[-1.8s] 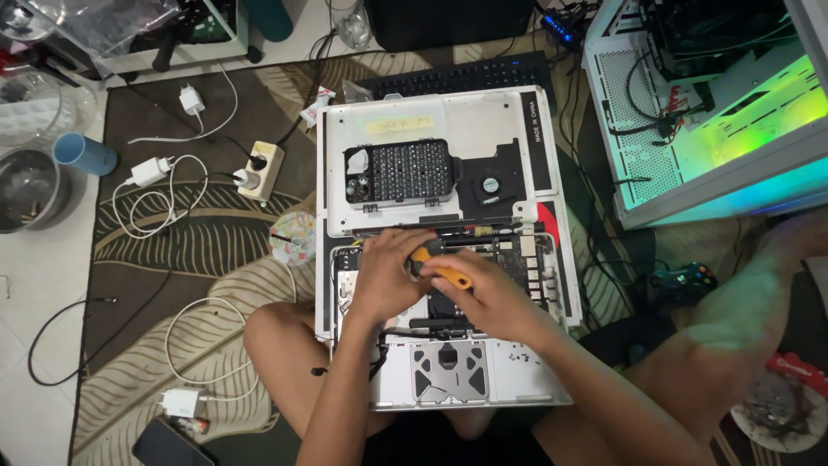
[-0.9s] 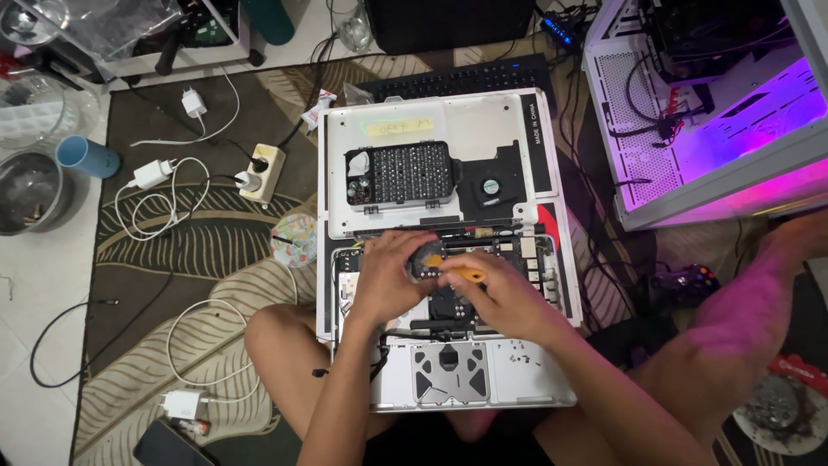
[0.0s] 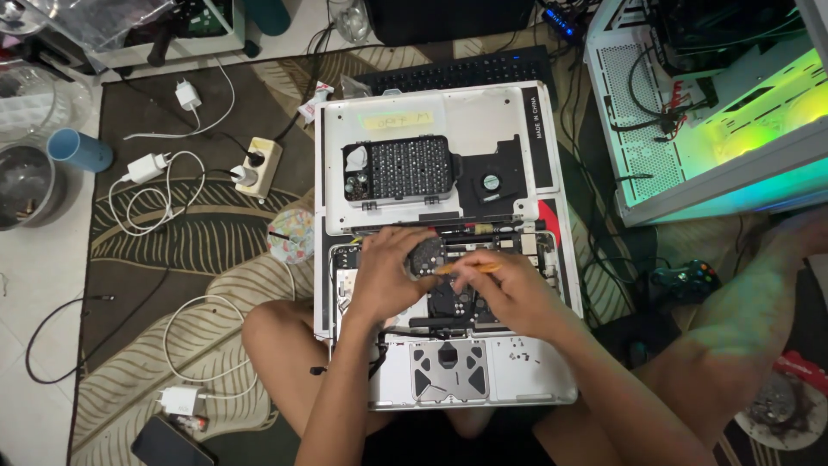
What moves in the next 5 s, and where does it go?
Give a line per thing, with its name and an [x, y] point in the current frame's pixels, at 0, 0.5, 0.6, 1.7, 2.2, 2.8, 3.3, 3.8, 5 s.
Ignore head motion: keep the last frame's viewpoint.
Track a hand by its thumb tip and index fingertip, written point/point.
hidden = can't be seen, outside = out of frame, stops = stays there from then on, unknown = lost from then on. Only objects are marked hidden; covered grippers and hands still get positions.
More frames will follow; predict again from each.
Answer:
small orange-handled brush: [466, 269] [470, 269] [470, 262] [484, 260] [485, 257] [508, 261] [533, 251] [549, 253] [540, 301]
right hand: [464, 272]/[452, 277] [467, 270]/[461, 282] [469, 269]/[459, 270] [479, 262]/[470, 269] [483, 262]/[473, 267] [498, 261]/[490, 269] [527, 249]/[518, 259] [544, 251]/[533, 268] [534, 299]/[537, 322]

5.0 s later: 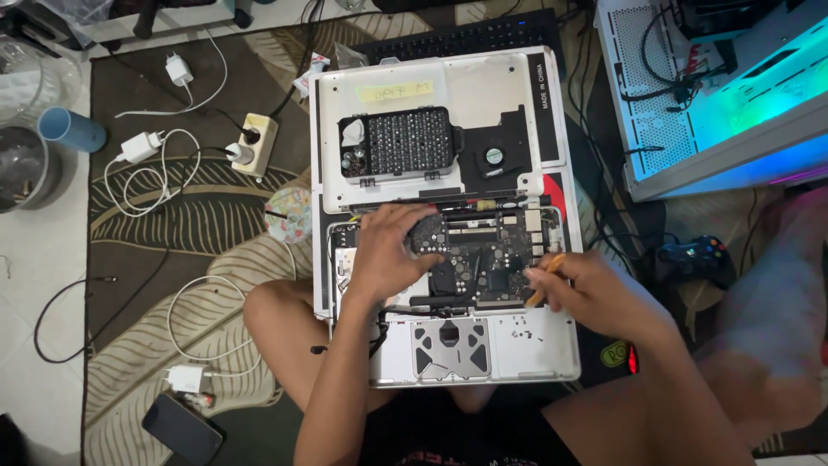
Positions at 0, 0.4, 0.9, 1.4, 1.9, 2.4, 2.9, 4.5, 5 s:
small orange-handled brush: [545, 280] [545, 260] [546, 264] [541, 269] [540, 264] [531, 258] [524, 263] stops
right hand: [538, 277]/[541, 300] [541, 260]/[532, 274] [537, 262]/[536, 283] [533, 268]/[531, 286] [535, 260]/[531, 280] [521, 258]/[514, 269] [518, 265]/[513, 278] [521, 268]/[506, 271] [520, 270]/[506, 271]

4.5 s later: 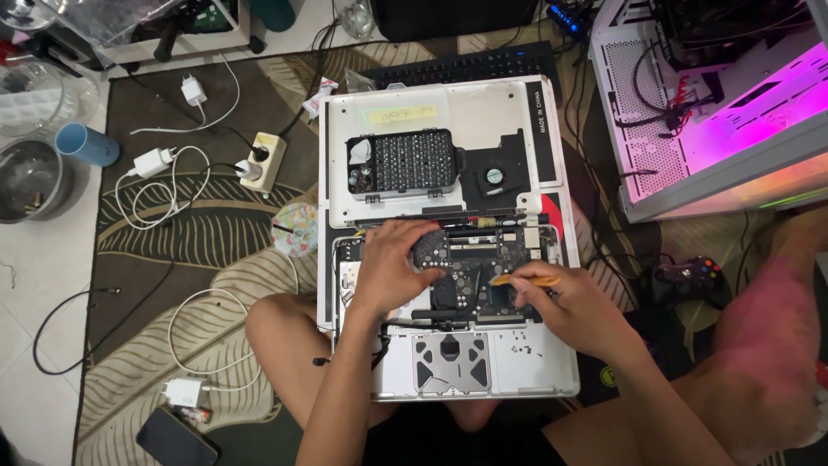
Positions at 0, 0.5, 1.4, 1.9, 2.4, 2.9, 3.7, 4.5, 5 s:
small orange-handled brush: [524, 281] [523, 280] [526, 281] [523, 283] [519, 282] [514, 278] [472, 277] [483, 273] [499, 269]
right hand: [521, 285]/[507, 288] [520, 287]/[506, 287] [517, 286]/[509, 291] [513, 289]/[505, 292] [513, 288]/[502, 290] [505, 284]/[494, 283] [465, 288]/[450, 278] [477, 280]/[464, 277] [497, 275]/[487, 269]

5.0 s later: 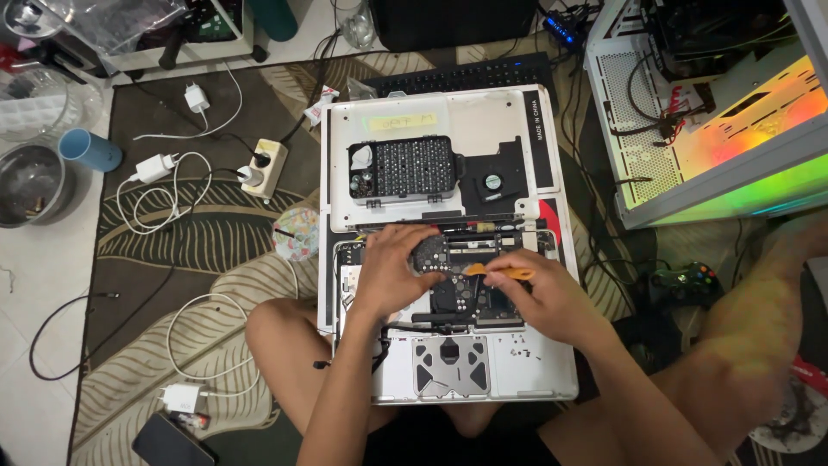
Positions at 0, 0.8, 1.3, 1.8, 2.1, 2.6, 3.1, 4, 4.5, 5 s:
small orange-handled brush: [498, 272] [521, 254] [524, 256] [527, 258] [533, 253] [539, 245] [543, 243] [548, 261] [547, 270] [547, 274]
right hand: [496, 278]/[486, 271] [516, 259]/[505, 258] [517, 253]/[509, 257] [523, 255]/[514, 262] [532, 254]/[525, 259] [530, 251]/[523, 252] [535, 243]/[526, 246] [542, 260]/[541, 266] [542, 271]/[537, 282] [541, 272]/[538, 286]

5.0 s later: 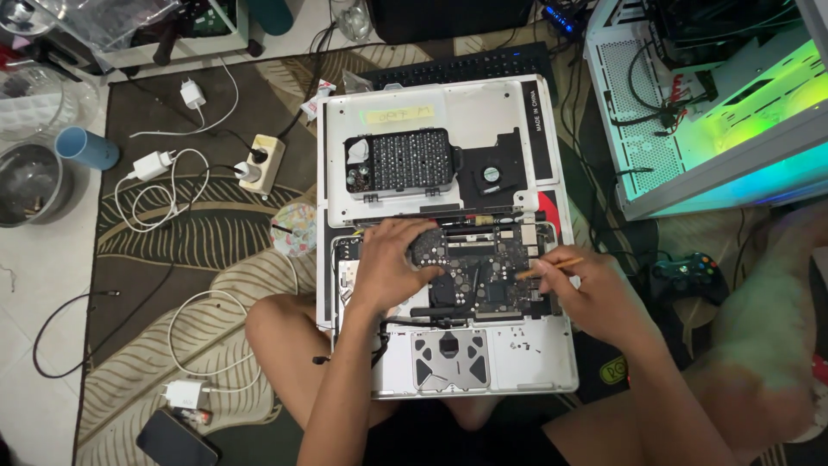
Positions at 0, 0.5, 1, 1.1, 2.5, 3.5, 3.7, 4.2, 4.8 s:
small orange-handled brush: [547, 268] [547, 269] [546, 277] [546, 276] [548, 289] [534, 287] [525, 291] [511, 294] [497, 303]
right hand: [541, 266]/[538, 281] [539, 267]/[537, 284] [537, 268]/[542, 296] [539, 272]/[546, 303] [530, 281]/[537, 305] [515, 283]/[524, 298] [509, 290]/[514, 306] [504, 293]/[510, 316] [493, 300]/[492, 313]

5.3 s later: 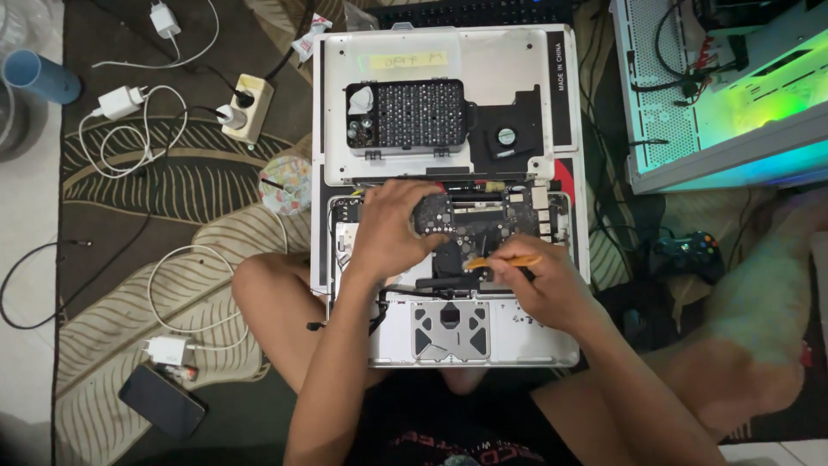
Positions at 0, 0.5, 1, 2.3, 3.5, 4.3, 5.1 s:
small orange-handled brush: [503, 261] [500, 239] [523, 234] [552, 232] [569, 220] [568, 215] [537, 230]
right hand: [495, 262]/[494, 276] [497, 238]/[496, 253] [518, 238]/[518, 259] [544, 234]/[542, 244] [561, 221]/[553, 232] [555, 214]/[545, 217] [525, 229]/[516, 227]

